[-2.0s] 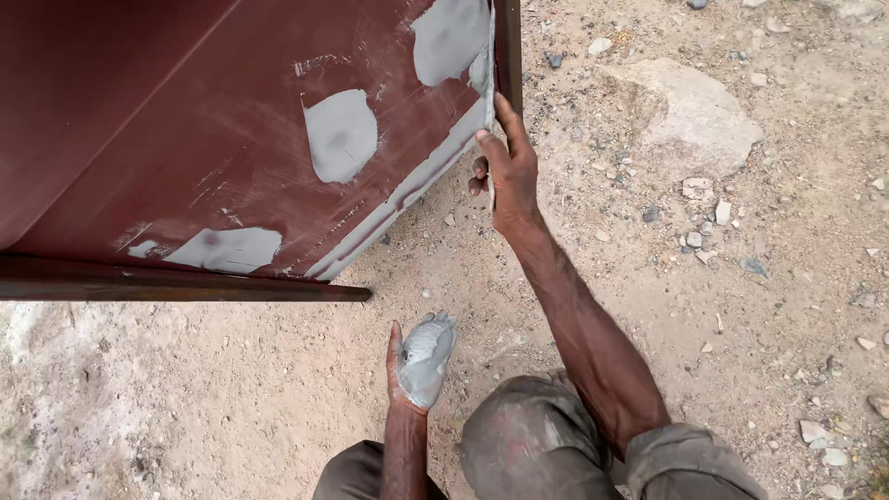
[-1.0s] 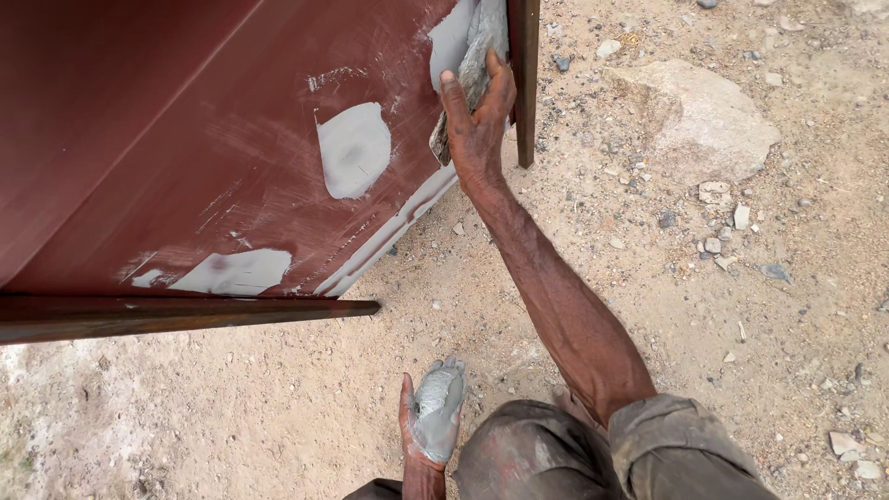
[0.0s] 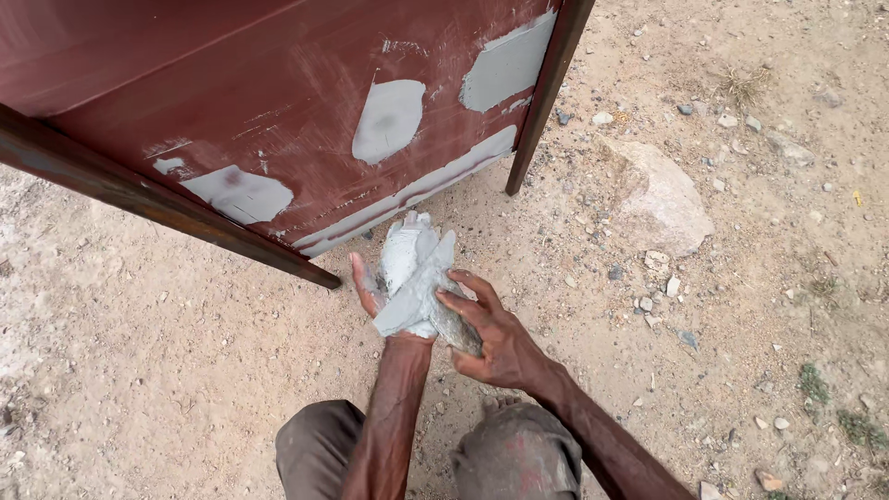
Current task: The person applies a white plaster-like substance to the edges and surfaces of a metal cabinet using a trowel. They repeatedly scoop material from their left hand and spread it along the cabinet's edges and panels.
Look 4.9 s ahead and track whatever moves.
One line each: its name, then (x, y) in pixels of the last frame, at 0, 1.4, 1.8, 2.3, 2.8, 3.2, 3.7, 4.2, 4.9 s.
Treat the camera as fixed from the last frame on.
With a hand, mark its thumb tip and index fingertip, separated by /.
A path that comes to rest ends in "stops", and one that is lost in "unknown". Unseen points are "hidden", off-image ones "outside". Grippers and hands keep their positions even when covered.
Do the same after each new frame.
T-shaped putty trowel: (428, 294) (473, 167) (515, 271) (446, 306) (471, 299) (434, 129) (411, 126) (407, 194) (417, 136)
lump of pale grey putty: (404, 260) (375, 348) (406, 309) (362, 294) (354, 299) (359, 362) (332, 396) (347, 375) (337, 380)
left hand: (350, 264)/(403, 224) (342, 320)/(378, 300) (349, 279)/(414, 251) (299, 285)/(357, 238) (292, 275)/(355, 247) (319, 331)/(364, 313) (292, 365)/(334, 342) (308, 342)/(350, 321) (297, 350)/(337, 326)
right hand: (459, 353)/(445, 292) (478, 213)/(484, 165) (553, 294)/(500, 276) (475, 350)/(451, 301) (486, 320)/(473, 292) (430, 191)/(449, 134) (381, 177)/(421, 138) (414, 242)/(421, 191) (416, 190)/(426, 141)

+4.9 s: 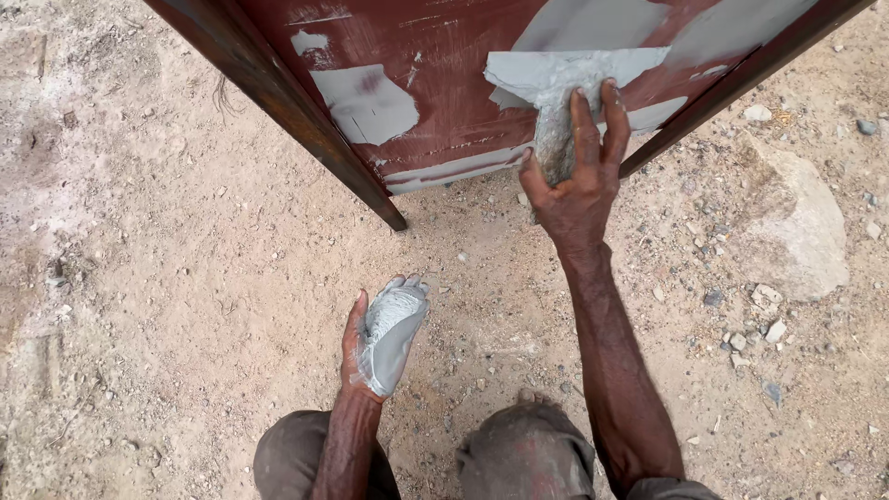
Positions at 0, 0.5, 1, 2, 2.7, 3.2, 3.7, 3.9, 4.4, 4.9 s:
T-shaped putty trowel: (564, 86) (535, 262) (511, 325) (455, 306) (471, 338) (477, 104) (476, 45) (479, 45) (511, 85) (472, 310)
lump of pale grey putty: (392, 335) (439, 272) (486, 301) (444, 289) (442, 270) (445, 301) (453, 301) (453, 301) (438, 306) (424, 289)
left hand: (358, 293)/(401, 277) (426, 231)/(461, 217) (492, 226)/(533, 226) (393, 290)/(451, 252) (402, 234)/(445, 227) (393, 274)/(439, 256) (401, 276)/(444, 259) (401, 275)/(444, 261) (386, 279)/(430, 259) (357, 278)/(407, 228)
right hand: (535, 151)/(577, 95) (556, 277)/(533, 247) (566, 307)/(503, 318) (494, 370)/(471, 312) (512, 381)/(490, 329) (542, 146)/(498, 112) (540, 69)/(482, 54) (536, 70)/(481, 53) (538, 143)/(523, 107) (491, 360)/(468, 297)

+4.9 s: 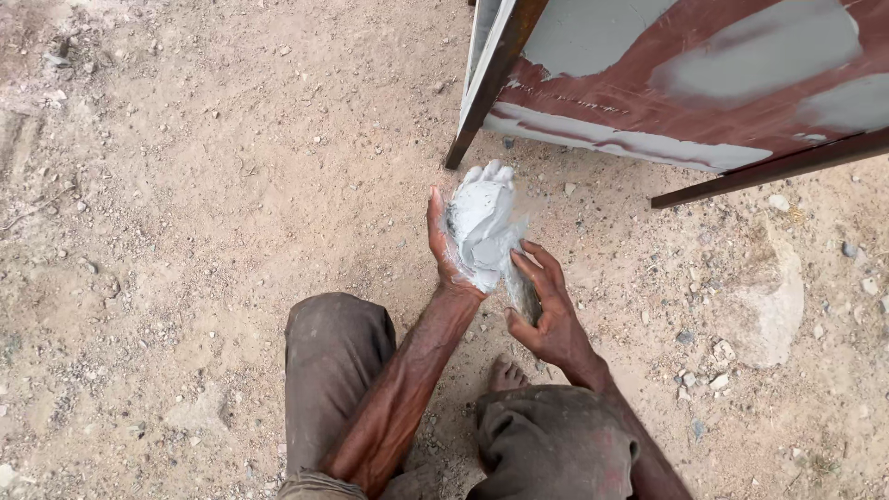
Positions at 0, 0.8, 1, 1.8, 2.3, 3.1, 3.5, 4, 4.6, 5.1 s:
T-shaped putty trowel: (511, 264) (606, 211) (641, 60) (621, 58) (551, 154) (652, 66) (622, 54) (543, 193) (571, 287) (674, 196)
lump of pale grey putty: (479, 226) (442, 239) (446, 255) (430, 254) (426, 246) (434, 243) (428, 248) (435, 243) (473, 225) (432, 264)
left hand: (430, 188)/(482, 165) (387, 195)/(457, 182) (402, 207)/(457, 201) (382, 211)/(438, 204) (378, 203)/(433, 198) (393, 197)/(444, 185) (386, 206)/(432, 197) (410, 198)/(442, 191) (462, 170)/(503, 186) (419, 219)/(450, 229)
right hand: (508, 314)/(514, 250) (609, 246)/(610, 205) (592, 142)/(656, 87) (580, 133)/(623, 89) (525, 206)/(560, 164) (596, 144)/(663, 91) (570, 128)/(620, 81) (525, 234)/(552, 196) (580, 312)/(570, 277) (652, 206)/(678, 201)

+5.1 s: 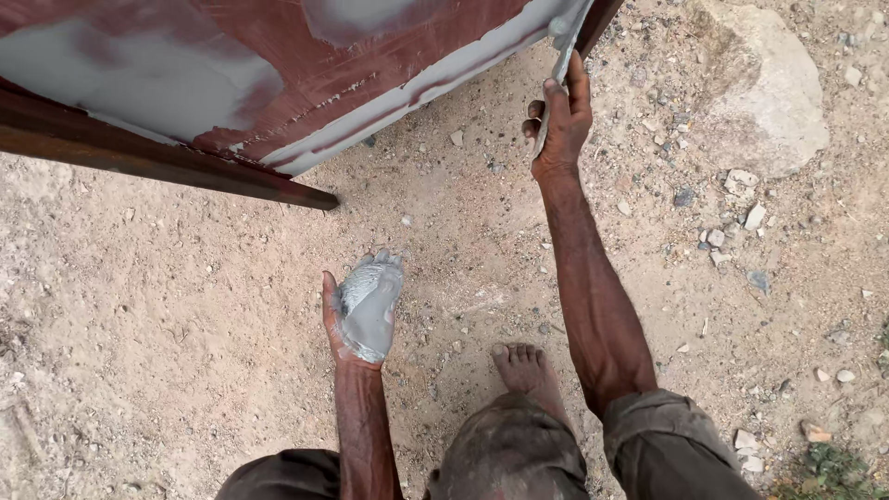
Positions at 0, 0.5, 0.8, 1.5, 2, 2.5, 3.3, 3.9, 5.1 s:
T-shaped putty trowel: (564, 56) (560, 37) (515, 55) (448, 297) (579, 57) (526, 46) (439, 191) (443, 250) (461, 256)
lump of pale grey putty: (369, 306) (367, 326) (357, 334) (414, 225) (371, 299) (371, 324) (337, 277) (433, 235) (352, 253)
left hand: (322, 279)/(368, 258) (323, 298)/(367, 275) (311, 307)/(355, 280) (354, 182)/(427, 172) (330, 263)/(372, 243) (323, 295)/(365, 272) (289, 262)/(331, 222) (343, 197)/(397, 179) (268, 255)/(327, 200)
right hand: (546, 86)/(576, 55) (544, 52)/(572, 31) (495, 61)/(528, 47) (468, 324)/(451, 280) (584, 77)/(590, 50) (521, 57)/(547, 36) (448, 214)/(439, 177) (500, 240)/(434, 255) (480, 264)/(447, 239)

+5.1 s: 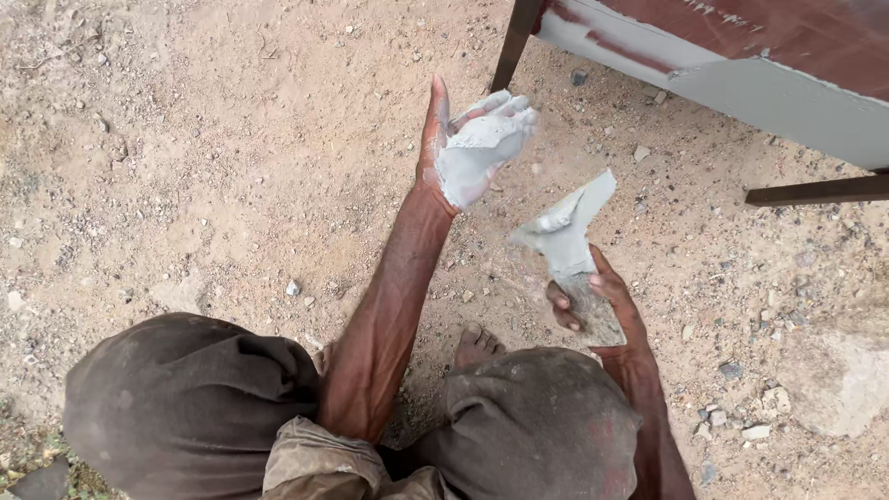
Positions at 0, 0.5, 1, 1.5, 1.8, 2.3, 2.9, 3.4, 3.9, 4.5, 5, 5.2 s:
T-shaped putty trowel: (567, 247) (628, 32) (618, 21) (616, 29) (666, 50) (749, 115) (495, 236) (602, 211) (793, 223) (849, 192) (695, 140) (641, 174)
lump of pale grey putty: (478, 153) (450, 193) (460, 198) (459, 208) (455, 212) (480, 211) (493, 186) (454, 198) (434, 202) (431, 216) (433, 209) (451, 199)
left hand: (428, 80)/(506, 93) (410, 142)/(459, 146) (424, 149)/(466, 156) (429, 158)/(467, 166) (430, 163)/(466, 171) (462, 161)/(489, 165) (433, 161)/(501, 146) (400, 151)/(479, 138) (393, 146)/(465, 147) (392, 165)/(455, 168) (403, 156)/(455, 163) (427, 145)/(475, 153)
right hand: (582, 269)/(564, 223) (668, 101)/(637, 51) (666, 85)/(630, 36) (652, 86)/(626, 38) (708, 106)/(682, 66) (740, 180)/(755, 133) (500, 291)/(516, 233) (614, 265)/(590, 212) (774, 239)/(815, 222) (887, 193)/outside (680, 143)/(726, 133) (637, 208)/(652, 170)

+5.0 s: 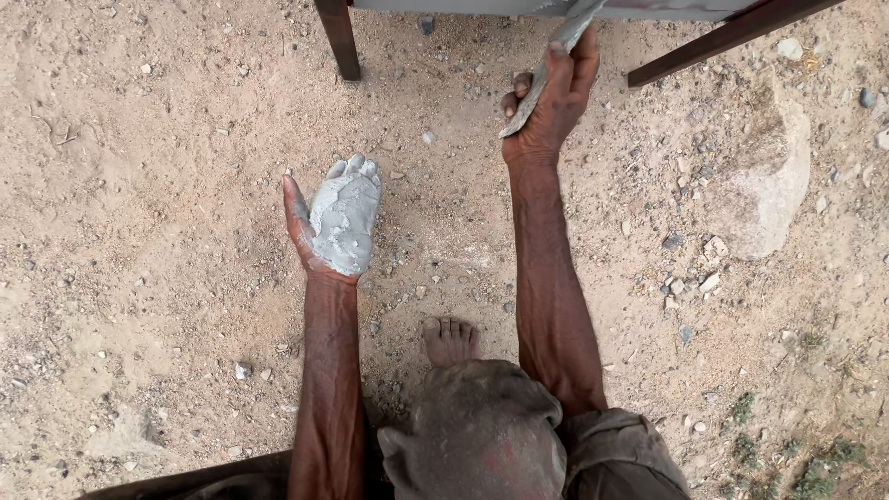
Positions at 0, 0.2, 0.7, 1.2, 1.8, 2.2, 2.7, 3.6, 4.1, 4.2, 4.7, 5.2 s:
T-shaped putty trowel: (561, 44) (526, 100) (443, 230) (716, 47) (532, 34) (460, 95) (419, 218) outside outside outside outside outside
lump of pale grey putty: (343, 219) (355, 203) (405, 185) (359, 215) (324, 224) (316, 213) (363, 191) (319, 206) (328, 211) stops
left hand: (281, 182)/(343, 161) (299, 162)/(357, 144) (335, 170)/(402, 127) (289, 180)/(358, 147) (250, 200)/(313, 169) (249, 180)/(307, 153) (282, 185)/(343, 126) (234, 204)/(298, 150) (245, 207)/(310, 158) stops
right hand: (549, 53)/(587, 24) (536, 138)/(535, 92) (464, 287)/(458, 227) (724, 50)/(751, 29) (537, 33)/(572, 9) (482, 137)/(473, 87) (445, 276)/(425, 215) outside outside outside outside outside

